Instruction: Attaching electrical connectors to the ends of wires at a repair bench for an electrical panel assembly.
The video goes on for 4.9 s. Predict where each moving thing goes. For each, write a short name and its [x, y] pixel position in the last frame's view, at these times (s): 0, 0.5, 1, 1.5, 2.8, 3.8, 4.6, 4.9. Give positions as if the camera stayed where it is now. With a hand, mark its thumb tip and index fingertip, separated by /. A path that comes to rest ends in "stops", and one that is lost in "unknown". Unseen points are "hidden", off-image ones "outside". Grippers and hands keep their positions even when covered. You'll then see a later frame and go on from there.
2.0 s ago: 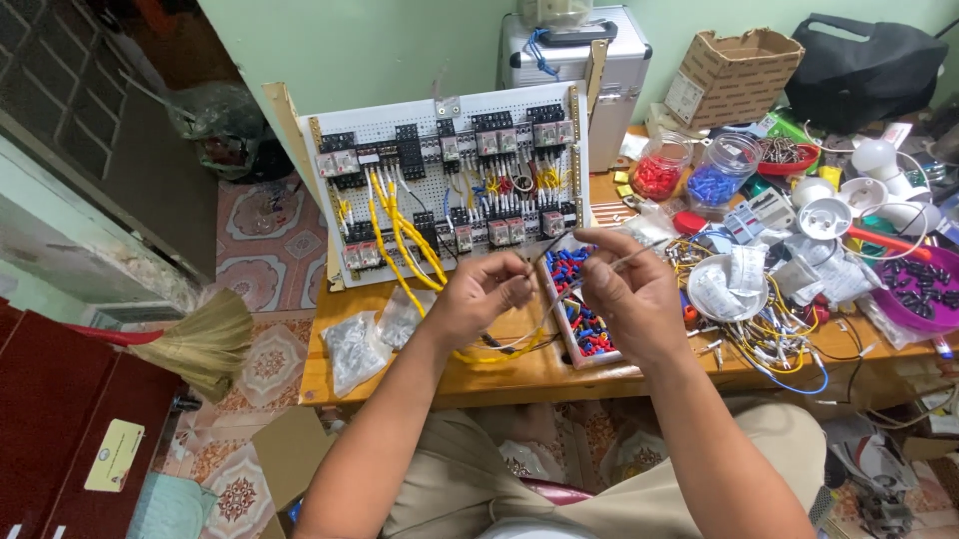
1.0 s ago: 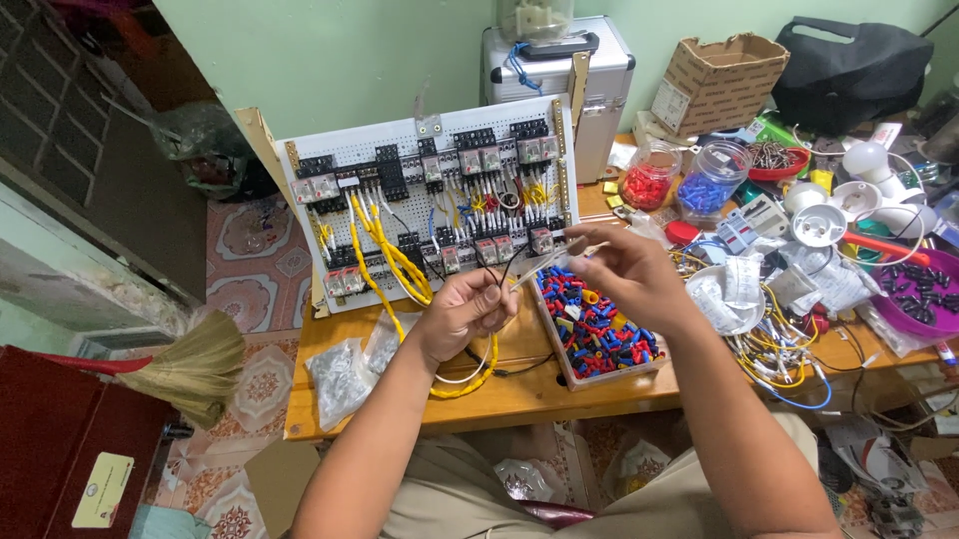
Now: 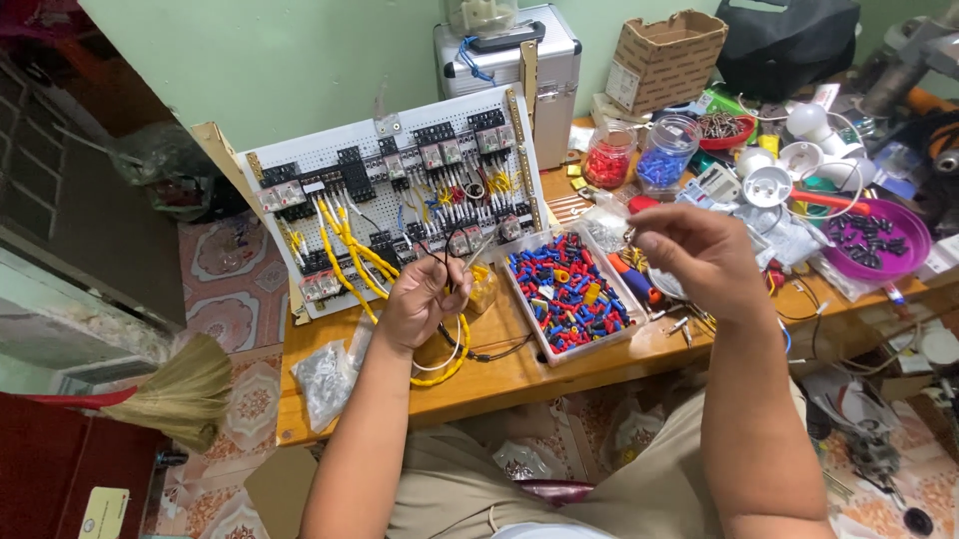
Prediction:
yellow-wrapped bundle of black and white wires: [456, 311] [464, 316] [466, 319] [468, 323] [471, 335] [467, 332] [475, 325] [472, 324]
small yellow connector sleeve: hidden hidden hidden [568, 306] [553, 278] hidden [472, 278] [475, 282]
left hand: [444, 262]/[461, 280] [453, 268]/[466, 285] [455, 272]/[467, 292] [467, 275]/[481, 295] [508, 312]/[511, 329] [500, 294]/[507, 314] [479, 287]/[490, 292] [482, 290]/[493, 295]
right hand: [638, 237]/[630, 217] [629, 253]/[628, 232] [571, 327]/[570, 326] [567, 301]/[563, 301] [563, 277]/[557, 272] [593, 262]/[595, 233] [559, 321]/[550, 322] [558, 325]/[547, 318]

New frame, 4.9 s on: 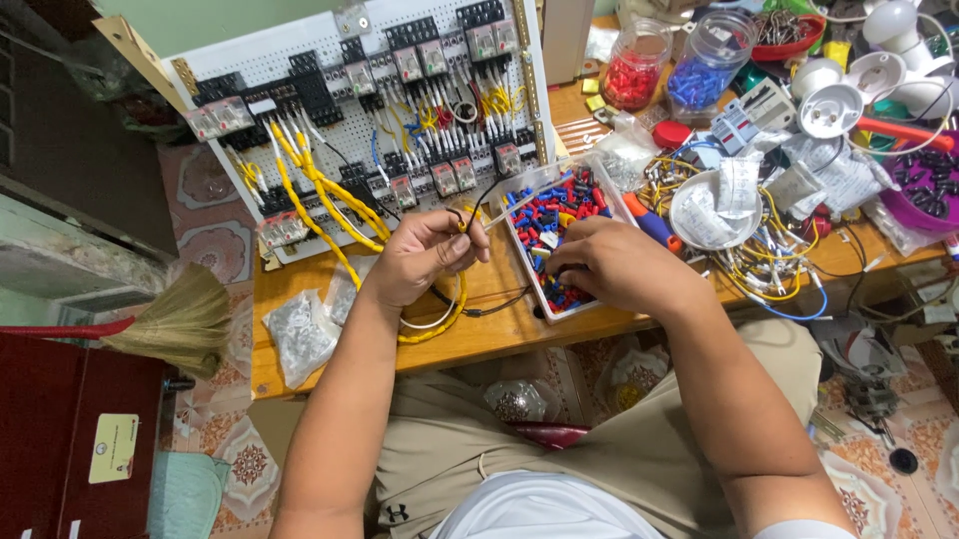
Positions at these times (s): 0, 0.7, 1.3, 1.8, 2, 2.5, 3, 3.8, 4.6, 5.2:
small yellow connector sleeve: hidden hidden [628, 186] [589, 193] [576, 201] [498, 225] [492, 224] [490, 231] stops
small yellow connector sleeve: hidden hidden hidden hidden hidden hidden hidden [621, 180] [588, 202] [529, 221]
right hand: [559, 278]/[547, 269] [558, 285]/[565, 285] [624, 205]/[631, 177] [591, 201]/[577, 182] [588, 203]/[574, 187] [571, 200]/[558, 173] [582, 266]/[576, 266] [636, 175]/[628, 165] [605, 203]/[600, 180] [569, 205]/[563, 189]

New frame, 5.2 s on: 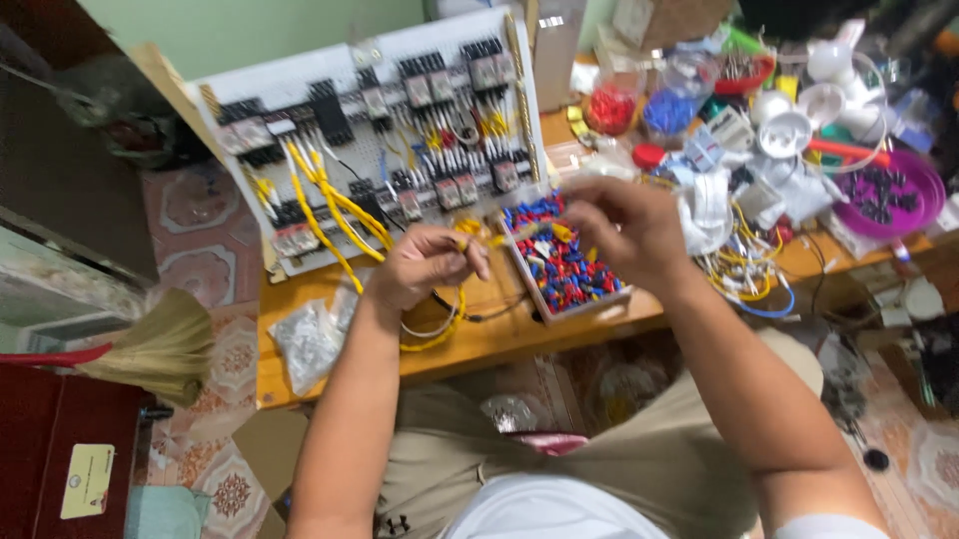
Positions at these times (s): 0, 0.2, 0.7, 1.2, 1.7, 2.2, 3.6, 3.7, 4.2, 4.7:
small yellow connector sleeve: [528, 227] [516, 232] [501, 232] [497, 229] [498, 230] [498, 230] hidden hidden hidden hidden
small yellow connector sleeve: hidden hidden hidden hidden [587, 203] [581, 219] [504, 236] [502, 232] [494, 227] [490, 218]
left hand: [466, 258]/[478, 263] [458, 253]/[473, 260] [458, 252]/[472, 260] [456, 252]/[471, 259] [457, 250]/[471, 257] [457, 249]/[472, 255] [464, 252]/[475, 262] [466, 246]/[476, 256] [462, 236]/[467, 247] [448, 230]/[454, 238]
right hand: [564, 212]/[559, 198] [574, 226]/[566, 220] [568, 266]/[566, 265] [576, 242]/[571, 236] [598, 203]/[591, 188] [594, 221]/[588, 207] [541, 207]/[530, 211] [543, 209]/[530, 213] [544, 220]/[535, 222] [561, 245]/[552, 184]

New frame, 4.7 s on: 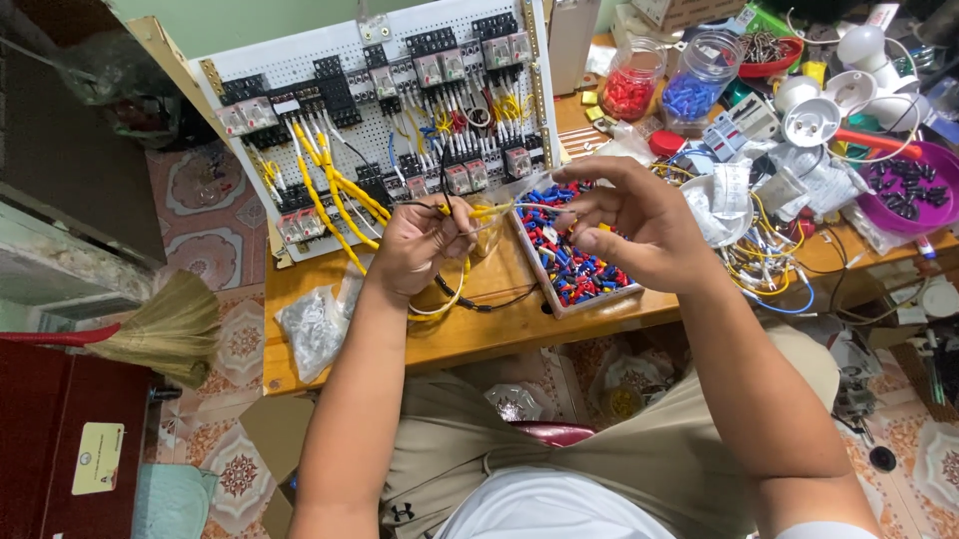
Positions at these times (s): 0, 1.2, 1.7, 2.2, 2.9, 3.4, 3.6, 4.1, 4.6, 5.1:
small yellow connector sleeve: hidden hidden hidden hidden [611, 194] [578, 188] [568, 209] hidden hidden hidden
left hand: [459, 219]/[464, 227] [467, 219]/[471, 230] [469, 222]/[474, 231] [469, 223]/[474, 231] [481, 233]/[489, 242] [486, 236]/[494, 246] [487, 235]/[495, 245] [484, 233]/[494, 243] stops
right hand: [577, 237]/[569, 173] [581, 254]/[573, 255] [573, 256]/[565, 251] [564, 252]/[564, 246] [619, 191]/[608, 179] [591, 190]/[583, 174] [581, 201]/[573, 191] [540, 257]/[525, 231] [624, 226]/[617, 197] [581, 259]/[573, 260]

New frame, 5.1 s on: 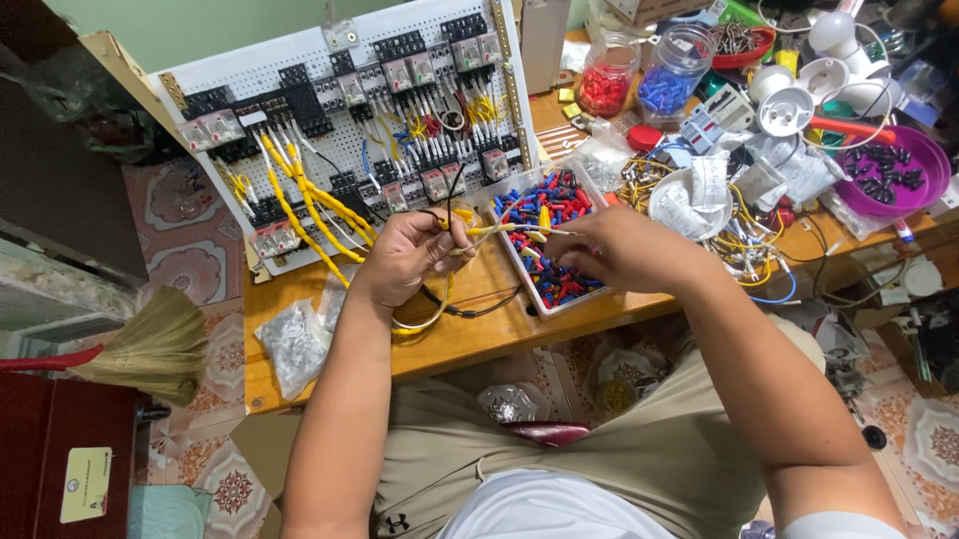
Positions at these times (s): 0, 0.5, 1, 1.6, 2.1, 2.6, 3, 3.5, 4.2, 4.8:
small yellow connector sleeve: hidden hidden hidden [584, 200] [544, 199] [542, 233] hidden hidden hidden hidden
right hand: [561, 258]/[553, 260] [547, 275]/[539, 278] [549, 262]/[553, 257] [588, 208]/[575, 196] [555, 200]/[540, 190] [555, 224]/[541, 218] [537, 246]/[530, 235] [499, 255]/[505, 255] [468, 238]/[472, 245] [475, 213]/[475, 210]

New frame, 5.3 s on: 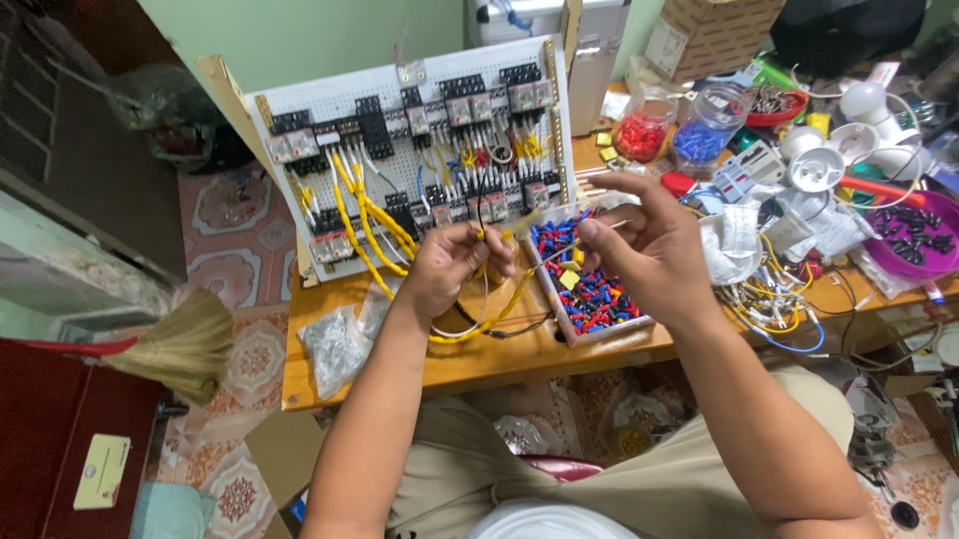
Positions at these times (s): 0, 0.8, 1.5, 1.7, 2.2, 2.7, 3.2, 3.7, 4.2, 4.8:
yellow-wrapped bundle of black and white wires: [487, 284] [497, 289] [496, 304] [499, 298] [499, 297] [493, 297] [496, 297] [488, 297] [490, 311] [482, 321]
small yellow connector sleeve: hidden hidden hidden hidden hidden hidden hidden [581, 302] [602, 267] [543, 214]
left hand: [490, 243]/[498, 248] [495, 249]/[502, 262] [508, 274]/[509, 288] [495, 253]/[499, 267] [506, 276]/[504, 291] [502, 251]/[504, 262] [502, 251]/[507, 264] [480, 236]/[492, 260] [500, 263]/[508, 292] [505, 270]/[513, 293]
right hand: [584, 230]/[594, 180] [527, 251]/[526, 237] [631, 225]/[633, 218] [578, 254]/[575, 243] [547, 233]/[546, 225] [622, 218]/[633, 191] [596, 319]/[588, 318] [588, 304]/[575, 299] [612, 270]/[610, 262] [551, 215]/[537, 202]

